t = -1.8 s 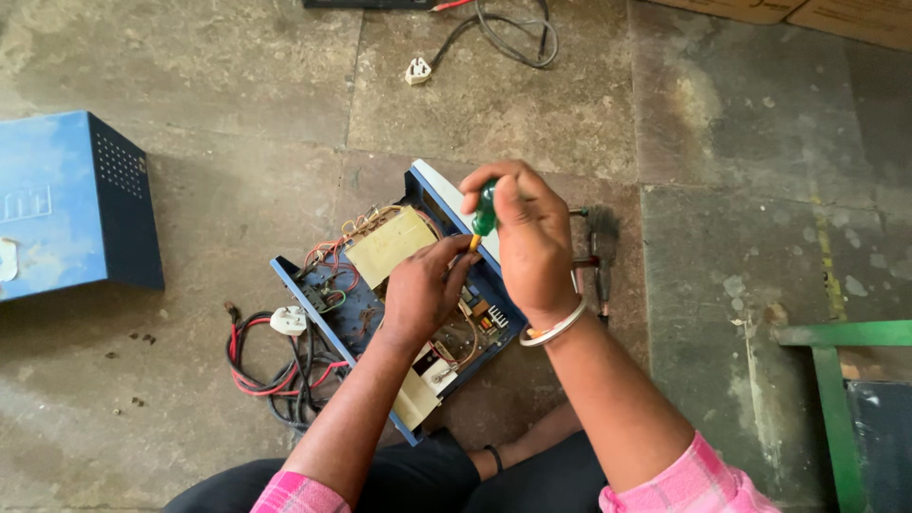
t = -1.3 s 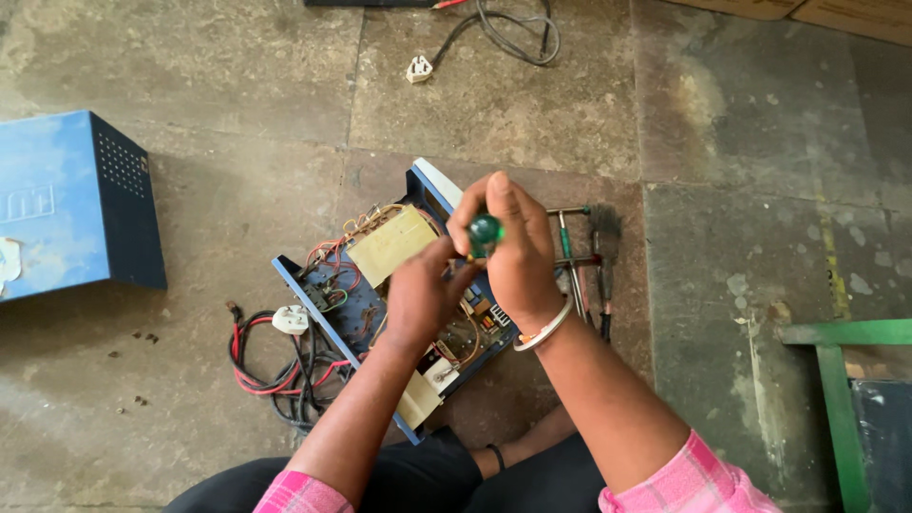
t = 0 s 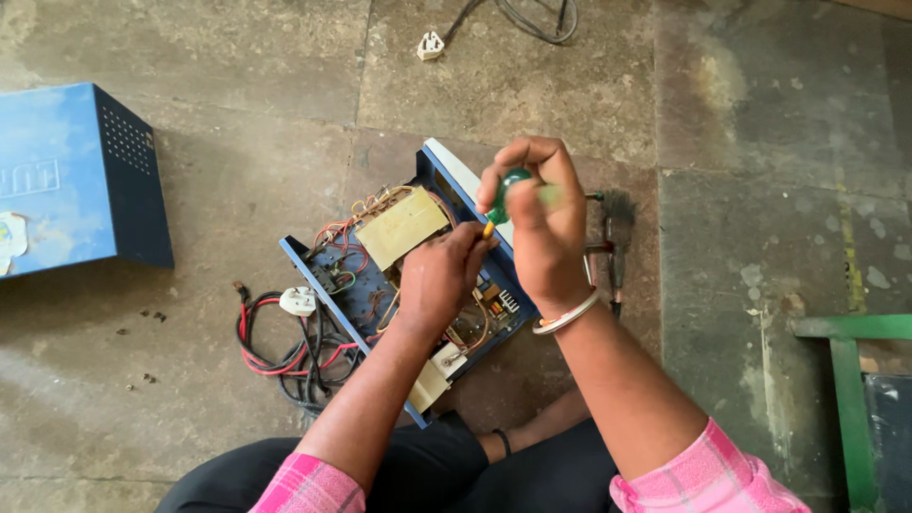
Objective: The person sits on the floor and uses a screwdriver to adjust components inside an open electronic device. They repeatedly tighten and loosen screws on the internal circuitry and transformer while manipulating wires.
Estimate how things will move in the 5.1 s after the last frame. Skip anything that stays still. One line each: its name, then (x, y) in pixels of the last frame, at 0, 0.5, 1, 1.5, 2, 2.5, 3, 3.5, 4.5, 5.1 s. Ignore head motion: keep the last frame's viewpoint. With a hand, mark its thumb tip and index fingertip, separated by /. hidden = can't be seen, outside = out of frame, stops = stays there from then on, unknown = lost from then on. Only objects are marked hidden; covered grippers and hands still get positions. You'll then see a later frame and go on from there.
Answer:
green-handled screwdriver with yellow shaft: (499, 212) (481, 221) (488, 209) (492, 207) (485, 220) (532, 210) (548, 196) (723, 195) (768, 188) (756, 187)
left hand: (492, 243)/(481, 233) (487, 245)/(467, 238) (489, 249)/(471, 242) (486, 252)/(471, 243) (481, 251)/(462, 243) (449, 266)/(448, 264) (418, 257)/(412, 259) (414, 259)/(409, 257) (407, 238)/(391, 209) (399, 228)/(373, 187)
right hand: (532, 183)/(501, 169) (508, 194)/(477, 184) (513, 210)/(482, 193) (520, 202)/(483, 199) (515, 185)/(468, 214) (604, 151)/(514, 196) (620, 126)/(524, 194) (853, 104)/(695, 185) (901, 106)/(789, 159) (886, 108)/(783, 149)

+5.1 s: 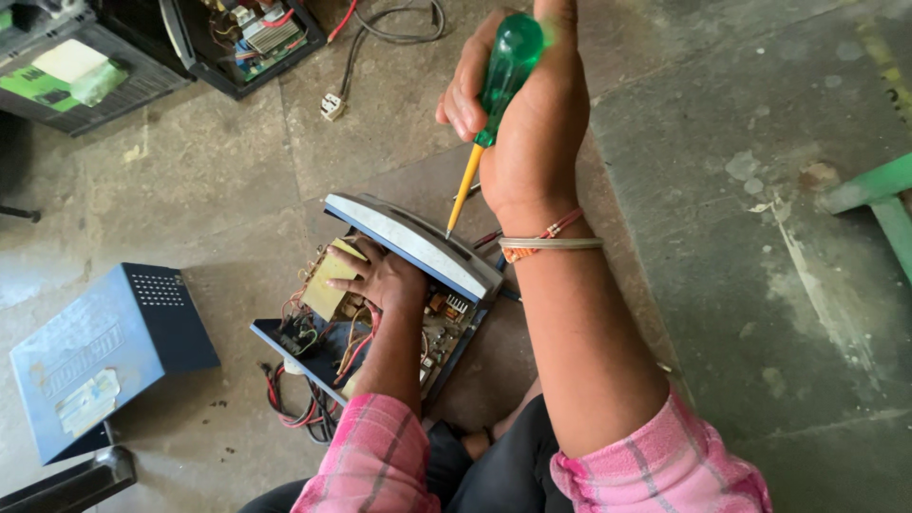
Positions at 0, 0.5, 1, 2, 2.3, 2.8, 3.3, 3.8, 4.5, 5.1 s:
green-handled screwdriver with yellow shaft: (484, 137) (506, 125) (515, 123) (510, 128) (517, 133) (507, 139) (505, 136) (510, 134) (510, 137) (520, 127)
left hand: (404, 256)/(374, 231) (399, 259)/(382, 240) (396, 264)/(389, 258) (417, 278)/(399, 253) (414, 266)/(388, 236) (400, 251)/(371, 226) (405, 254)/(375, 226) (406, 254)/(374, 226) (407, 251)/(378, 227) (313, 318)/(306, 312)
right hand: outside/(492, 83) outside/(518, 71) outside/(525, 76) (601, 2)/(524, 77) (606, 4)/(532, 82) (586, 11)/(520, 89) (582, 12)/(520, 85) (591, 15)/(520, 87) (585, 18)/(518, 90) (594, 11)/(531, 84)

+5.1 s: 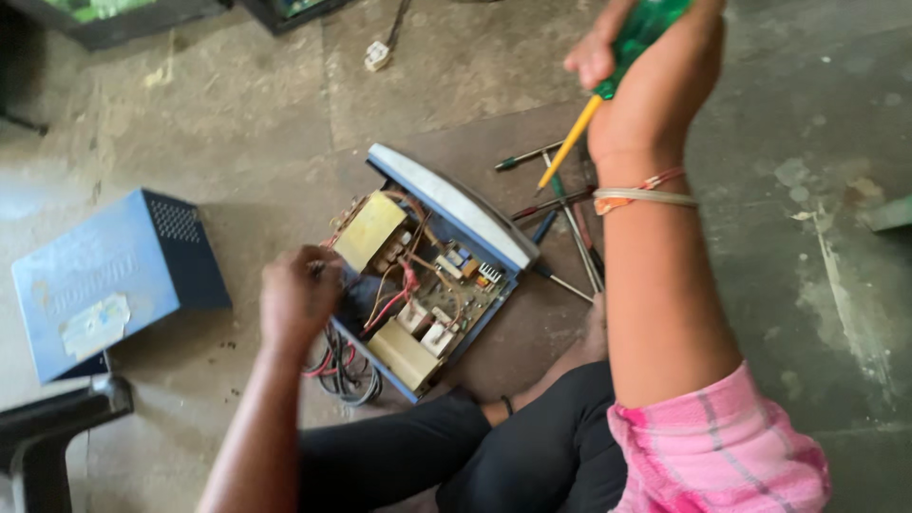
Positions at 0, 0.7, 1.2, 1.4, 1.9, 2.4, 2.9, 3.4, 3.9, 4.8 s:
green-handled screwdriver with yellow shaft: (604, 90) (544, 131) (512, 153) (501, 161) (591, 216) (383, 251) (294, 376) (277, 383) (269, 385) (268, 384)
left hand: (338, 272)/(331, 266) (267, 364)/(258, 374) (311, 301)/(303, 311) (388, 319)/(374, 321) (383, 309)/(370, 309) (355, 288)/(346, 286) (414, 352)/(431, 333) (418, 345)/(434, 332) (421, 346)/(433, 334) (428, 342)/(430, 328)

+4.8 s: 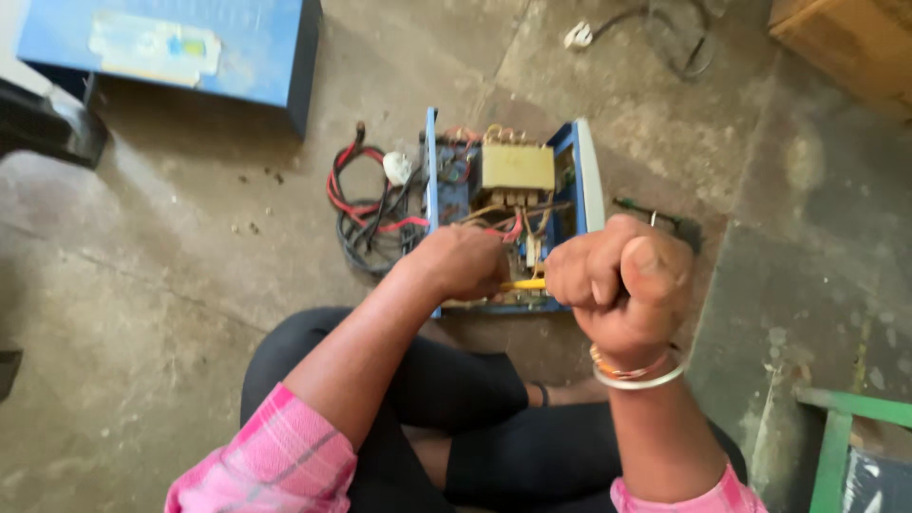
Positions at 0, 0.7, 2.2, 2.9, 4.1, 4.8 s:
green-handled screwdriver with yellow shaft: (549, 284) (590, 262) (596, 320) (601, 317) (546, 271) (575, 269)
left hand: (494, 296)/(496, 284) (531, 283)/(540, 267) (520, 313)/(518, 294) (518, 300)/(511, 287) (501, 285)/(495, 274) (466, 266)/(464, 258)
right hand: (666, 249)/(612, 289) (690, 216)/(629, 223) (730, 288)/(602, 274) (714, 312)/(606, 253) (526, 286)/(516, 262) (553, 285)/(547, 254)

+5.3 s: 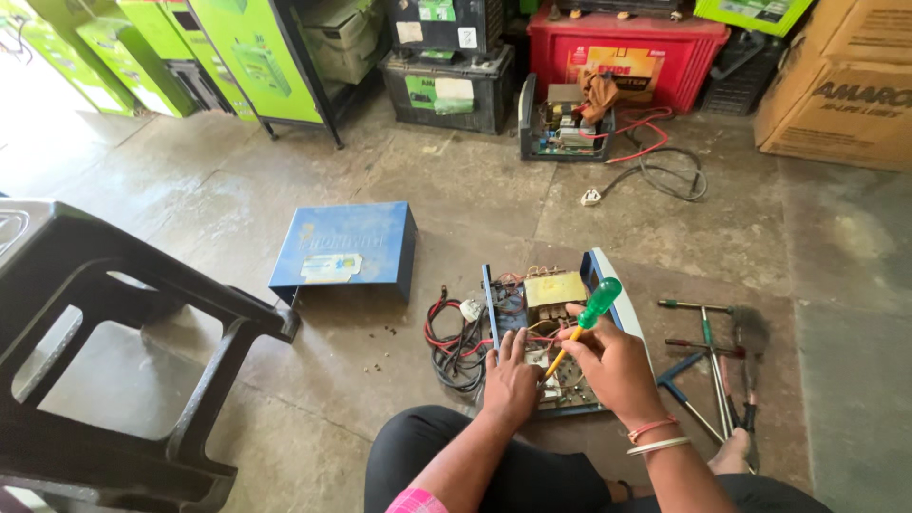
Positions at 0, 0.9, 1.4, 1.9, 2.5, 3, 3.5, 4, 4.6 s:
green-handled screwdriver with yellow shaft: (583, 323) (574, 325) (595, 323) (622, 311) (619, 311) (628, 309) (631, 309) outside hidden
left hand: (537, 389)/(540, 376) (540, 385)/(544, 357) (540, 384)/(541, 362) (536, 383)/(549, 367) (540, 385)/(546, 375) (543, 385)/(539, 377) (544, 384)/(541, 379) (534, 370)/(534, 365) (539, 389)/(536, 383)
right hand: (566, 340)/(568, 311) (569, 346)/(561, 320) (581, 332)/(579, 319) (602, 319)/(601, 308) (599, 321)/(596, 309) (606, 316)/(604, 304) (611, 313)/(607, 302) (590, 444)/(569, 411) (581, 464)/(555, 409)

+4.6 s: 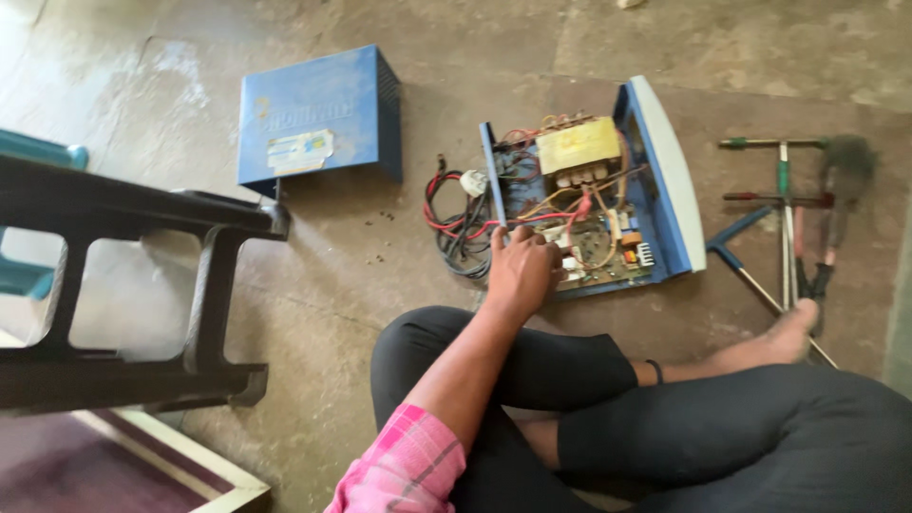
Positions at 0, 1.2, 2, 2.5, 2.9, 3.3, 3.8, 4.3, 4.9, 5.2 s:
green-handled screwdriver with yellow shaft: hidden (802, 174) (800, 179) (796, 177) (792, 181) (782, 180) (762, 178) (590, 187) (543, 211) (544, 212)
left hand: (558, 275)/(555, 267) (551, 271)/(551, 266) (544, 243)/(544, 238) (395, 226)/(390, 225) (369, 236)/(359, 238) (460, 196)/(460, 196) (541, 247)/(541, 253) (540, 249)/(565, 222) (559, 246)/(559, 239) (554, 247)/(553, 241)
right hand: (599, 414)/(565, 345) (805, 179)/(775, 146) (807, 173)/(778, 146) (800, 178)/(776, 161) (798, 180)/(770, 154) (789, 183)/(766, 167) (757, 181)/(738, 161) (569, 192)/(573, 178) (529, 215)/(530, 191) (531, 214)/(532, 191)

